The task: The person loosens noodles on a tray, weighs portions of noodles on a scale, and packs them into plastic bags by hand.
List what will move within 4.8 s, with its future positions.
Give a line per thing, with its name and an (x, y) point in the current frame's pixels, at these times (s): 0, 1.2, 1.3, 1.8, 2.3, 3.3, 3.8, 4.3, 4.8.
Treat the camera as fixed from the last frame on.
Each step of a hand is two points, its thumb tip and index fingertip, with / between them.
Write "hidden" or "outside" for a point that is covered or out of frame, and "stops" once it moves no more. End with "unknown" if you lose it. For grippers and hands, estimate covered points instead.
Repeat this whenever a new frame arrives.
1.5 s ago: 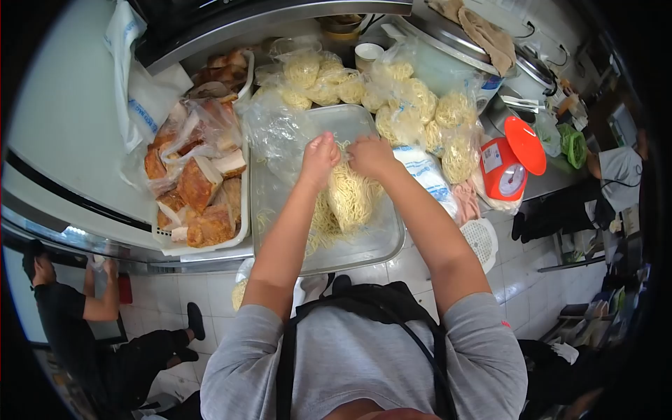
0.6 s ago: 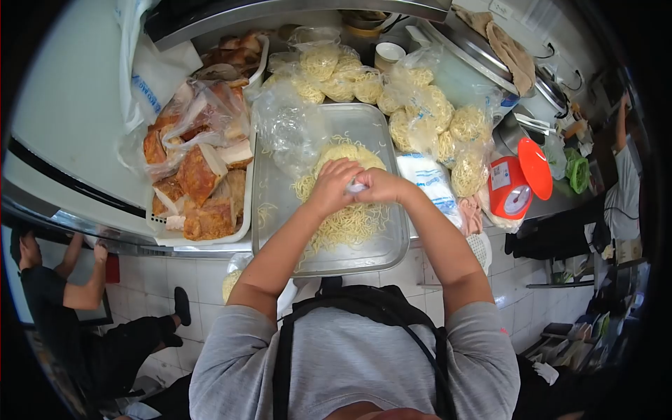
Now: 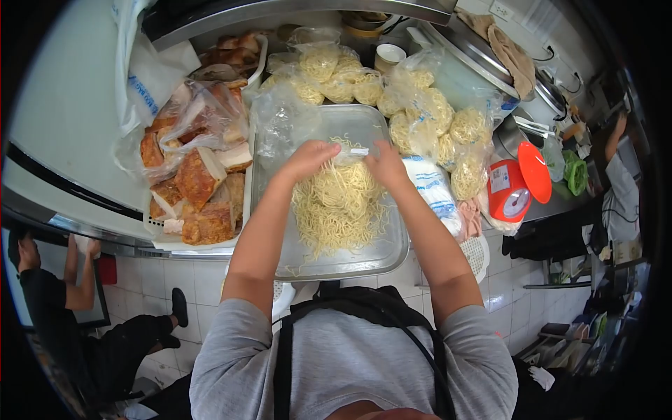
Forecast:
clear plastic noodle bag: (346, 157) (358, 163) (366, 146) (393, 157) hidden hidden hidden hidden hidden
bunch of crumpled clear plastic bags: (284, 124) (295, 121) (294, 104) (416, 109) (496, 257) outside outside outside hidden
left hand: (340, 148)/(333, 162) (289, 147)/(289, 134) (291, 128)/(296, 118) (390, 167)/(403, 142) (470, 245)/(482, 223) outside outside outside/(418, 419) outside/(414, 415)
right hand: (375, 149)/(374, 143) (370, 167)/(362, 146) (381, 152)/(374, 127) (394, 145)/(397, 132) (538, 288)/(561, 275) outside outside outside outside

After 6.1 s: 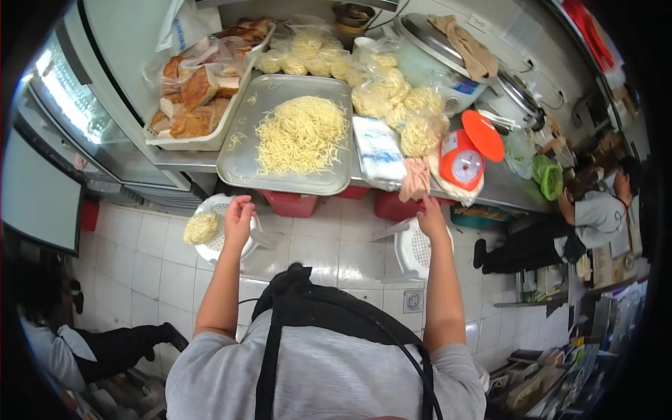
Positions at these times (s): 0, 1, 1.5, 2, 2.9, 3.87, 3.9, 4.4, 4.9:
pile of loose yellow noodles: (301, 134) (300, 120) (297, 35) (295, 82) (290, 128) (282, 78) (283, 80) (287, 54) (284, 77)
left hand: (251, 205)/(250, 198) (277, 103)/(265, 106) (253, 58)/(276, 63) (269, 80)/(267, 79) (273, 103)/(262, 95) (276, 36)/(273, 26) (277, 38)/(275, 28) (266, 24)/(266, 20) (259, 36)/(264, 36)
right hand: (419, 212)/(425, 194) (307, 88)/(307, 79) outside outside (298, 96)/(301, 87) (302, 54)/(303, 50) (303, 53)/(305, 51) outside outside

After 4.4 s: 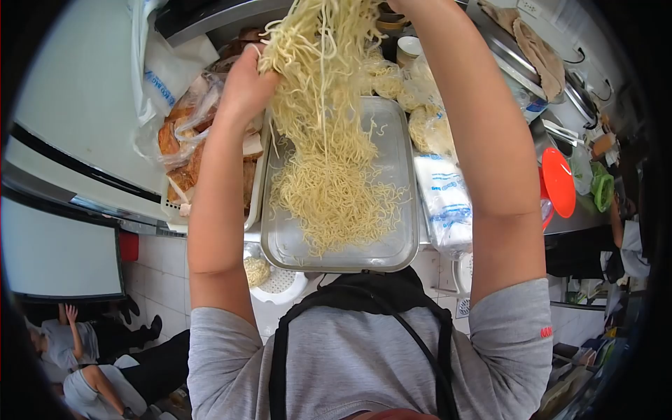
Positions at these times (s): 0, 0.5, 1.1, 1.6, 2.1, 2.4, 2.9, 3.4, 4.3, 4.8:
pile of loose yellow noodles: (328, 131) (329, 161) (325, 162) (332, 181) (318, 155) (298, 143) (335, 181) (322, 161) (335, 190) (335, 173)
left hand: (276, 69)/(275, 58) (271, 80)/(277, 77) (265, 63)/(268, 55) (315, 196)/(303, 183) (276, 101)/(285, 96) (214, 11)/outside (309, 193)/(295, 183) (306, 165)/(297, 141) (316, 166)/(311, 148) unknown
right hand: outside outside (331, 22)/(323, 14) (337, 181)/(343, 173) (293, 100)/(294, 86) outside (367, 153)/(371, 151) (332, 146)/(327, 133) (352, 168)/(352, 154) unknown

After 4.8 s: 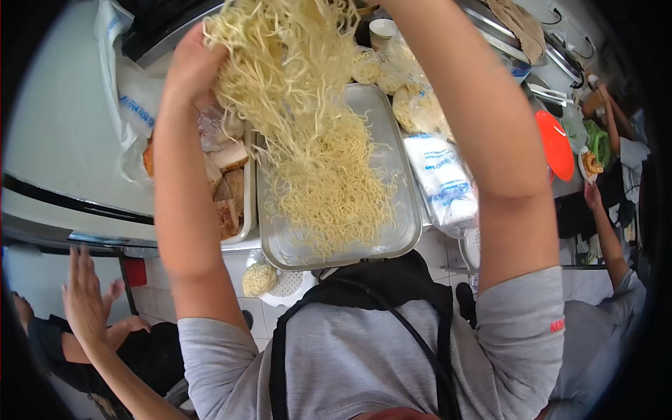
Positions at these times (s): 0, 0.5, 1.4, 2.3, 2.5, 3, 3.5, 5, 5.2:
pile of loose yellow noodles: (322, 168) (304, 112) (330, 182) (340, 174) (344, 172) (339, 170) (333, 172) stops
blue and white pack of plastic bags: (441, 182) (441, 182) (441, 182) (441, 182) (441, 182) (441, 182) (441, 182) (495, 216) (482, 196)

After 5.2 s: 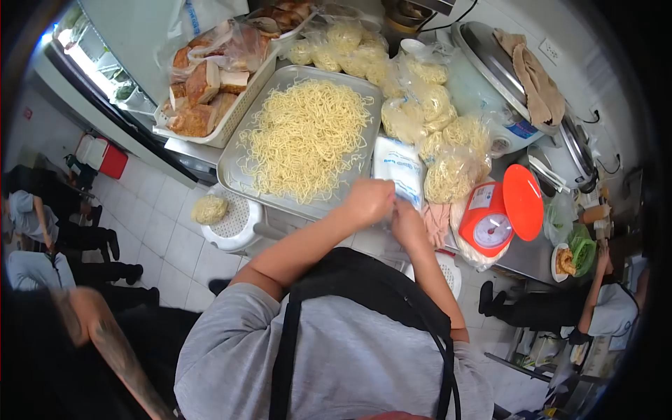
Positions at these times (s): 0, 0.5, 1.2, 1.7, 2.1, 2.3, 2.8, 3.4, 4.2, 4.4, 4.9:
blue and white pack of plastic bags: (399, 173) (400, 174) (408, 175) (400, 184) (406, 180) (407, 182) (399, 174) (390, 185) stops
thin clear plastic bag: hidden hidden hidden hidden hidden (423, 216) (443, 230) (447, 252) (346, 155) (318, 156) (239, 137)
left hand: (392, 199)/(387, 196) (388, 208)/(389, 198) (389, 206)/(397, 188) (387, 200)/(393, 182) (388, 204)/(393, 186) (387, 203)/(392, 186) (391, 203)/(390, 185) (436, 260)/(437, 237) (355, 167)/(352, 161) (318, 165)/(322, 161) (229, 149)/(218, 132)
right hand: (390, 213)/(391, 204) (391, 221)/(393, 221) (397, 210)/(398, 205) (458, 217)/(469, 196) (415, 217)/(421, 208) (425, 221)/(436, 204) (470, 227)/(467, 222) (467, 251)/(466, 237) (377, 185)/(388, 156) (331, 150)/(333, 145) (281, 133)/(283, 135)

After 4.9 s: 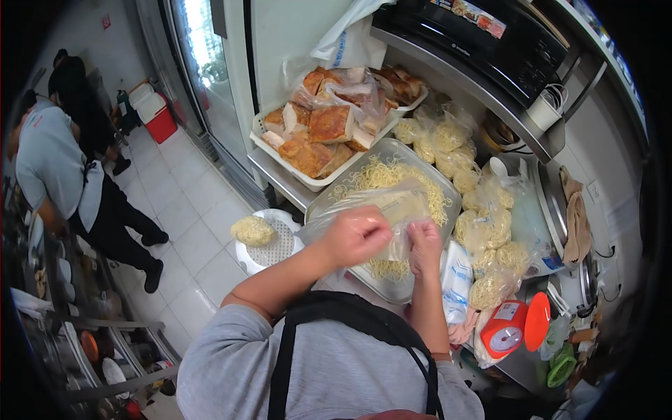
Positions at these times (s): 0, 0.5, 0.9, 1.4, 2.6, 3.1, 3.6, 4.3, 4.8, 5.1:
pile of loose yellow noodles: (391, 199) (391, 199) (391, 199) (391, 199) (390, 204) (400, 205) (388, 217) (388, 214) (418, 199) (416, 193)
thin clear plastic bag: (383, 215) (397, 263) (442, 253) (449, 254) (386, 214) (475, 168) (444, 218) (436, 198) (537, 128) (520, 154)
left hand: (385, 230)/(383, 210) (416, 250)/(411, 250) (419, 249)/(414, 246) (424, 270)/(425, 252) (386, 255)/(388, 252) (354, 182)/(355, 180) (354, 178)/(354, 178) (356, 179)/(357, 178) (438, 153)/(432, 129) (425, 133)/(427, 135)
right hand: (411, 225)/(411, 227) (415, 255)/(419, 255) (478, 250)/(477, 248) (475, 248)/(486, 244) (373, 194)/(379, 194) (480, 123)/(470, 114) (436, 182)/(441, 178) (426, 174)/(429, 160) (516, 88)/(516, 75) (502, 111)/(502, 100)

